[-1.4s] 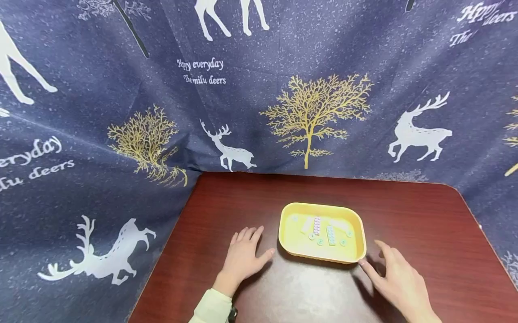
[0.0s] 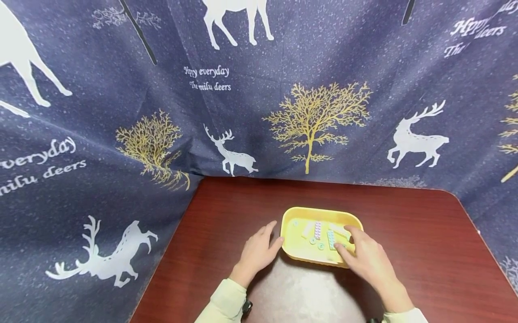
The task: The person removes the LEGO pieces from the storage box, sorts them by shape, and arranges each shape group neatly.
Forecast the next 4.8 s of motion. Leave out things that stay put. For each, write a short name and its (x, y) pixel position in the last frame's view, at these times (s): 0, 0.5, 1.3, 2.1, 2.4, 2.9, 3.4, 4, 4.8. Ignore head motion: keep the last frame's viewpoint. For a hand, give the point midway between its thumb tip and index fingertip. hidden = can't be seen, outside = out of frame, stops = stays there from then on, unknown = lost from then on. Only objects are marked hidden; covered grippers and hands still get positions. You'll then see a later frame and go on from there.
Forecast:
green LEGO plate: (332, 240) (332, 240) (332, 240) (332, 240) (330, 232) (329, 232) (331, 231) (329, 234) (321, 246)
left hand: (277, 230) (279, 225) (282, 220) (284, 220) (285, 221) stops
right hand: (340, 236) (334, 233) (327, 228) (324, 231) (326, 229) (328, 232) (328, 230) (325, 233) (314, 243)

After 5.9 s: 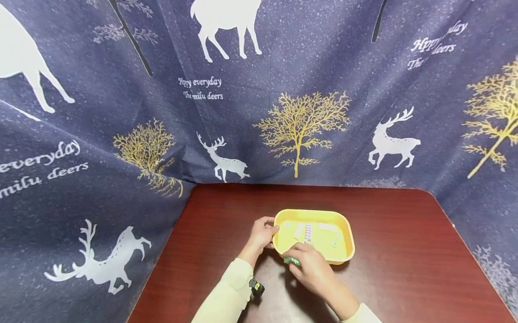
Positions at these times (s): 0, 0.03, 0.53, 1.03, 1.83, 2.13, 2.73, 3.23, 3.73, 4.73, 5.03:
green LEGO plate: (292, 261) (292, 261) (286, 272) (282, 275) (279, 278) (279, 278) (280, 279) stops
right hand: (285, 263) (284, 263) (279, 273) (277, 277) (275, 281) (275, 281) (276, 281) (277, 276) (288, 254) (303, 231) (305, 228)

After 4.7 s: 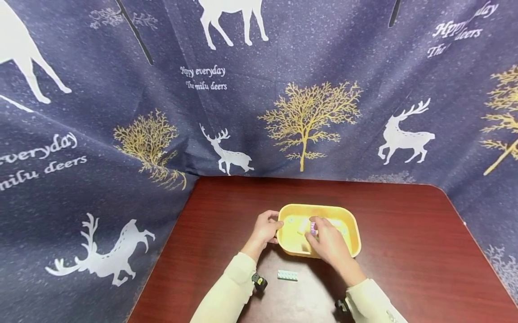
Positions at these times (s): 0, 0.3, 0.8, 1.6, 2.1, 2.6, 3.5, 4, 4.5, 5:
right hand: (308, 228) (310, 224) (310, 224) (311, 220) (312, 223) (313, 224) (310, 225) (313, 228) (314, 233) (314, 237)

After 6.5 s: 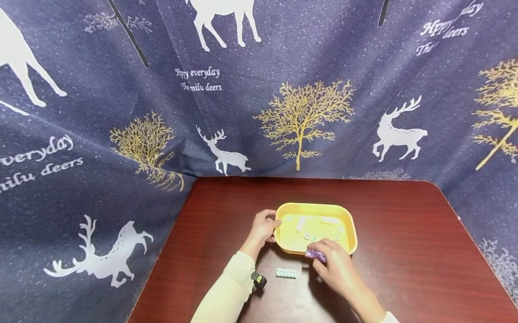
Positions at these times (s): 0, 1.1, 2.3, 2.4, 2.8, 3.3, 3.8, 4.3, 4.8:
purple LEGO plate: (316, 256) (312, 271) (311, 273) (312, 273) (312, 273) (312, 273) (314, 274) stops
right hand: (311, 256) (308, 273) (309, 276) (309, 276) (309, 276) (310, 276) (311, 272) (314, 261) (318, 244)

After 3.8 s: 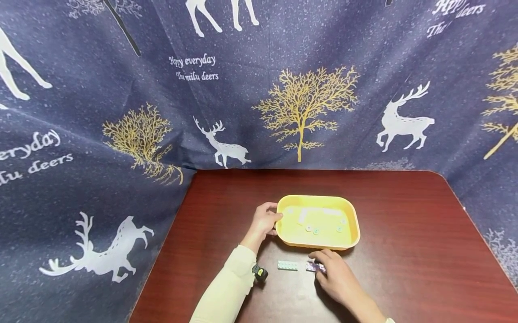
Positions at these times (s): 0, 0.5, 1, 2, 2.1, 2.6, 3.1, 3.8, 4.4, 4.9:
right hand: (313, 266) (316, 255) (321, 238) (324, 222) (324, 220) (324, 215) (324, 211) (323, 216) stops

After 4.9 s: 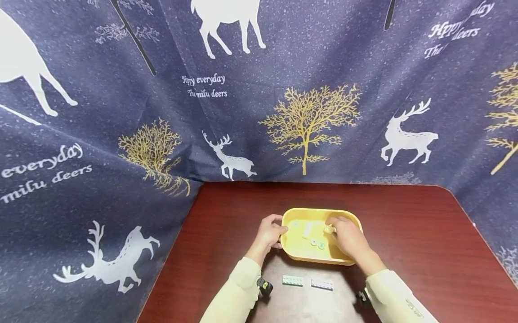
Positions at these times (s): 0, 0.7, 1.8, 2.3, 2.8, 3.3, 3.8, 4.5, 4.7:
yellow LEGO plate: (330, 229) (335, 234) (345, 251) (350, 259) (351, 272) (351, 278) (352, 282) stops
right hand: (328, 230) (331, 233) (341, 251) (344, 257) (345, 271) (346, 279) (347, 283) (346, 288) (346, 287)

